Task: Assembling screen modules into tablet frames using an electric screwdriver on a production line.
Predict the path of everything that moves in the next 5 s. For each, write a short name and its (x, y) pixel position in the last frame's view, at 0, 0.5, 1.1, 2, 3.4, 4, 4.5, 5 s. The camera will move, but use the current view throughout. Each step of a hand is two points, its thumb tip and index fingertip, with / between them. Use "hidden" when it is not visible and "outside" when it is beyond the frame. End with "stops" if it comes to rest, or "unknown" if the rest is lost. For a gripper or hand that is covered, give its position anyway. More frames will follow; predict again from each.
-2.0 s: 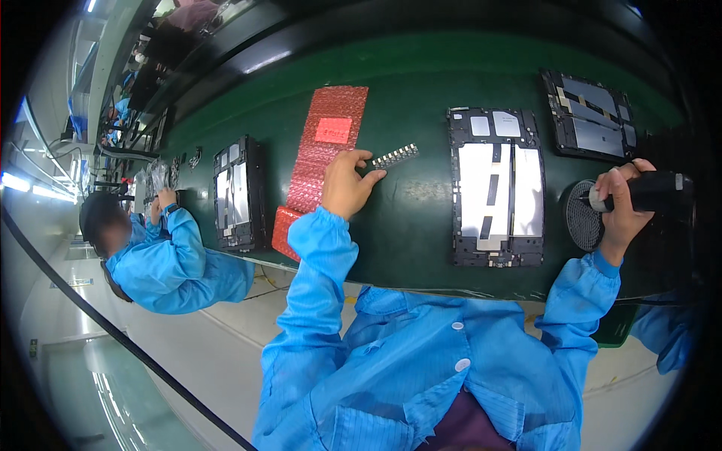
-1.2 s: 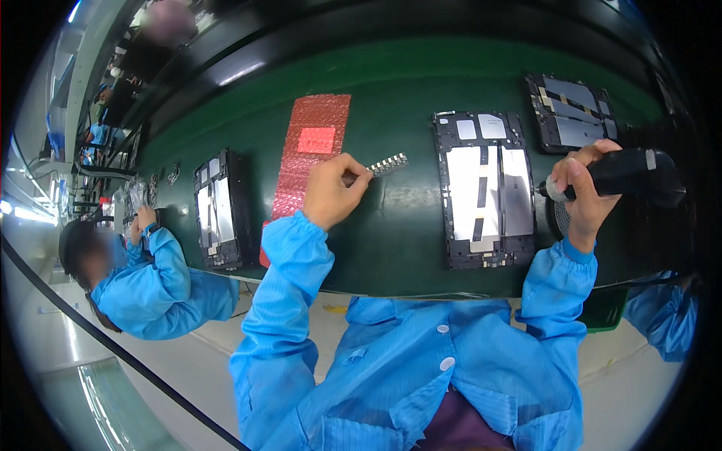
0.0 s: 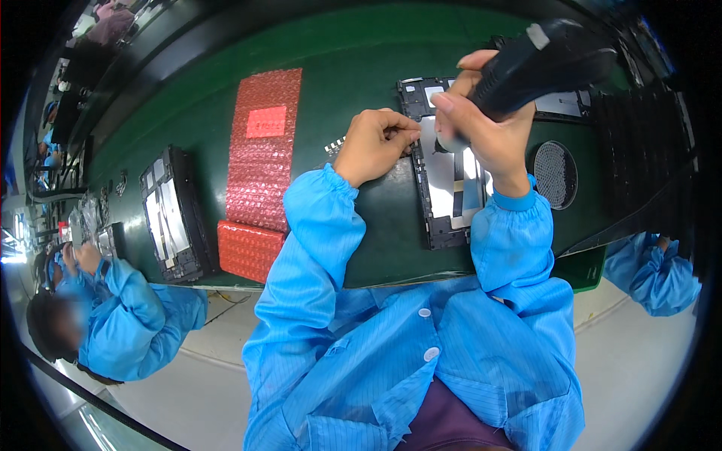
black electric screwdriver: (525, 73) (514, 63) (498, 58) hidden (483, 59) (482, 72) (634, 132) (638, 159)
left hand: (415, 134)/(416, 133) (416, 137)/(418, 135) (417, 135)/(419, 134) (418, 133)/(419, 132) (416, 139)/(407, 120) (411, 124)/(411, 118) (409, 139)/(399, 122) (512, 231)/(519, 206)
right hand: (437, 98)/(453, 64) (425, 89)/(440, 60) (414, 89)/(431, 54) unknown

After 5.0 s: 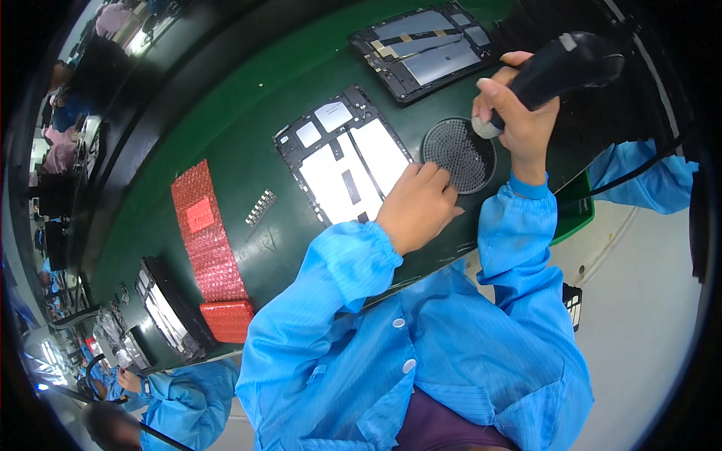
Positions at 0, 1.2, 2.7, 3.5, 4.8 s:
black electric screwdriver: (549, 73) (515, 75) (260, 100) (559, 226) (351, 199)
black tablet frame with silver panel: (347, 169) (347, 169) (347, 169) (347, 169) (422, 32)
left hand: (452, 217)/(450, 189) (297, 180)/(288, 173) (335, 211)/(320, 192) (348, 228)/(313, 207) (356, 22)/(365, 0)
right hand: (486, 82)/(499, 58) (451, 89)/(468, 65) (239, 173)/(240, 144) (525, 287)/(498, 264) (417, 264)/(362, 257)

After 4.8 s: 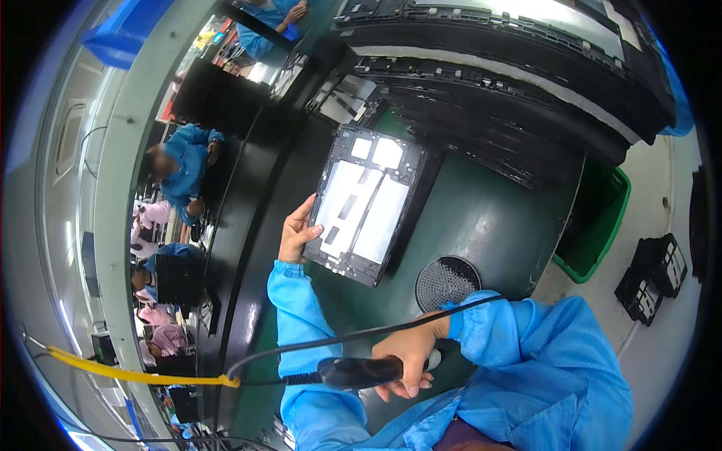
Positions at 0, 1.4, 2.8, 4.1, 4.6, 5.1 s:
black electric screwdriver: (367, 371) (345, 335) (414, 242) (366, 326) (361, 330) (352, 342)
black tablet frame with silver panel: (363, 205) (357, 222) stops
black tablet frame with silver panel: hidden (303, 443) (388, 348) stops
left hand: (321, 229)/(318, 194) outside (411, 384)/(378, 374) (347, 373)/(340, 370) (352, 377)/(348, 380) (360, 375)/(358, 372)
right hand: (419, 395)/(389, 397) (346, 366)/(319, 329) (391, 280)/(390, 257) (355, 337)/(339, 311) (354, 341)/(339, 315) (347, 354)/(332, 328)

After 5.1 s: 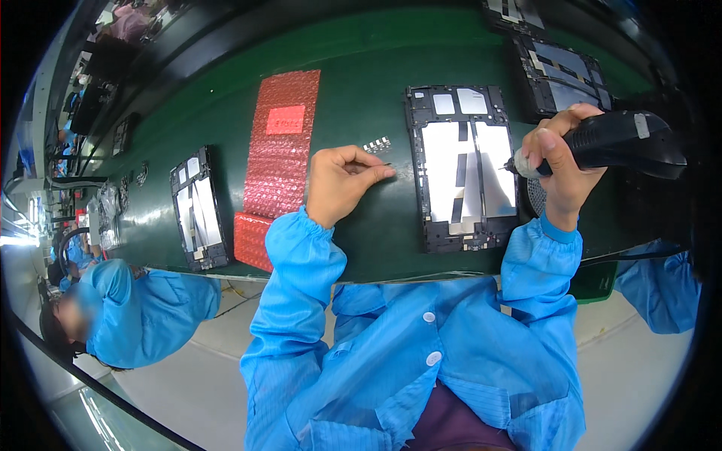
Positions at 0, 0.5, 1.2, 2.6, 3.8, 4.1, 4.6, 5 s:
black electric screwdriver: (604, 141) (585, 124) (565, 115) (515, 63) (453, 77) (618, 117) (613, 134) (609, 132)
left hand: (387, 168)/(383, 164) (409, 138)/(409, 135) (404, 149)/(403, 144) (420, 141)/(420, 136) (413, 130)/(415, 125) (415, 141)/(408, 136) (410, 147)/(394, 148) (410, 146)/(392, 149)
right hand: (544, 134)/(566, 101) (498, 128)/(521, 90) (486, 122)/(509, 87) (425, 98)/(441, 64) (382, 117)/(402, 89) (528, 108)/(550, 88) (570, 124)/(579, 115) (562, 123)/(574, 115)

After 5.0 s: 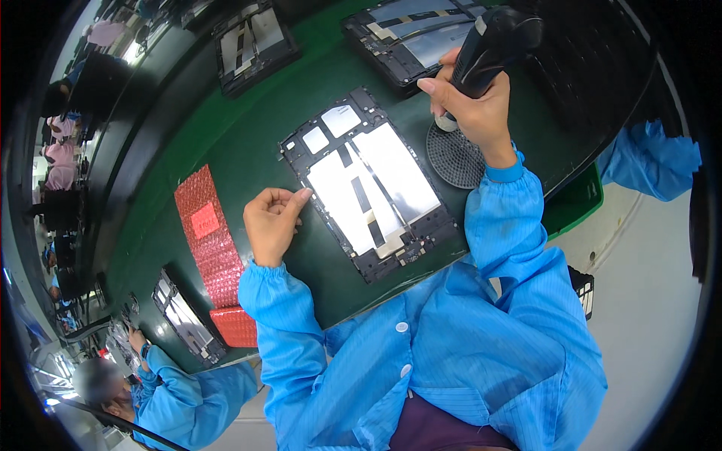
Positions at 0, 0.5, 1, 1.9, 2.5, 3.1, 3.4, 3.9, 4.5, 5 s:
black electric screwdriver: (487, 54) (501, 53) (287, 81) (284, 93) (416, 33) (458, 91) (418, 120) (387, 128) (357, 124) (371, 111)
black tablet frame with silver panel: (368, 185) (368, 185) (368, 185) (368, 185) (367, 177) (281, 108) (280, 52) (193, 105) stops
black tablet frame with silver panel: (253, 45) (253, 45) (253, 45) (253, 45) (253, 45) (253, 45) (253, 45) (194, 83) (173, 98) (150, 121)
left hand: (306, 192)/(295, 201) (319, 183)/(316, 194) (289, 180)/(291, 192) (293, 185)/(293, 197) (375, 268)/(373, 243) (276, 182)/(270, 156) (289, 106)/(278, 86) (206, 125)/(205, 99) (159, 147)/(150, 126) (115, 179)/(105, 159)
right hand: (425, 84)/(437, 64) (418, 77)/(430, 42) (252, 155)/(254, 121) (255, 163)/(253, 138) (339, 78)/(344, 42) (373, 140)/(384, 94) (355, 165)/(357, 122) (348, 168)/(357, 138) (346, 155)/(350, 125) (356, 148)/(357, 100)

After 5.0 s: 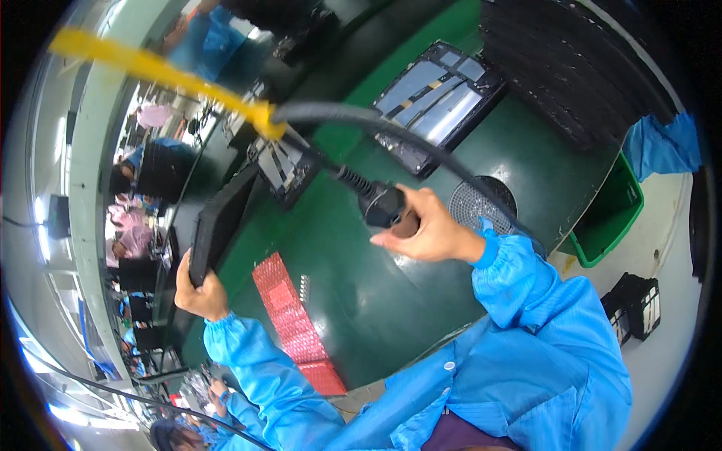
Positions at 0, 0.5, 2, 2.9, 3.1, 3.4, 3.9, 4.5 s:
black electric screwdriver: (386, 206) (510, 118) (445, 169) (371, 176) (333, 163) (424, 145) (428, 168) (430, 172)
strip of small metal clips: (303, 289) (303, 289) (306, 284) (316, 282) (309, 288) (333, 279) (326, 285) hidden
black tablet frame with silver panel: (222, 223) (377, 269) (390, 264) stops
left hand: (200, 265)/(189, 251) (406, 338)/(391, 317) (309, 296)/(300, 293) (308, 291)/(302, 292) (297, 301)/(293, 304) (342, 297)/(339, 282) (350, 288)/(349, 282) (350, 266)/(350, 262)
right hand: (379, 239)/(374, 200) (455, 157)/(461, 130) (399, 206)/(397, 169) (365, 219)/(377, 186) (348, 214)/(350, 176) (381, 207)/(385, 175) (390, 207)/(392, 182) (393, 208)/(394, 177)

